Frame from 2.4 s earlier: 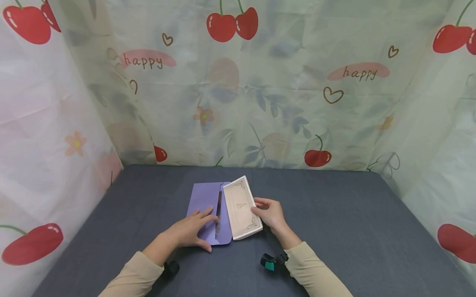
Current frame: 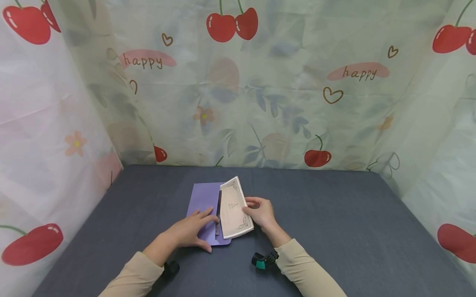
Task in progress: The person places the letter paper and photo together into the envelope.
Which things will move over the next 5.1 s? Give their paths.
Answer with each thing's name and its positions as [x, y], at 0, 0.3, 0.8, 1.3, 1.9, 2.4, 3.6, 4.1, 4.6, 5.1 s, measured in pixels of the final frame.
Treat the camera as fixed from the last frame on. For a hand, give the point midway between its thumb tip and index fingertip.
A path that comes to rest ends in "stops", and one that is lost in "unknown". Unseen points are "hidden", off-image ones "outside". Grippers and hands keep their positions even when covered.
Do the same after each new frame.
folded cream letter paper with photo: [234, 208] [233, 208] [231, 209] [229, 210] [228, 210] [227, 210] [225, 211] stops
right hand: [244, 202] [243, 203] [240, 204] [240, 204] [238, 206] [237, 205] [233, 206] [231, 207] stops

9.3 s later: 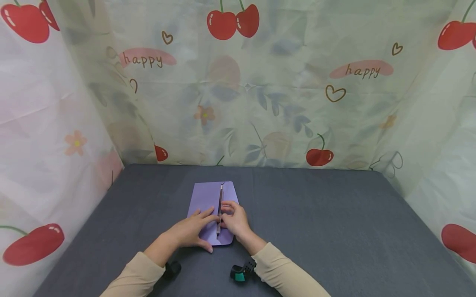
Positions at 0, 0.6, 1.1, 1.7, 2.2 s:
right hand: [223, 208] [222, 207] [222, 208] [224, 206] [239, 205]

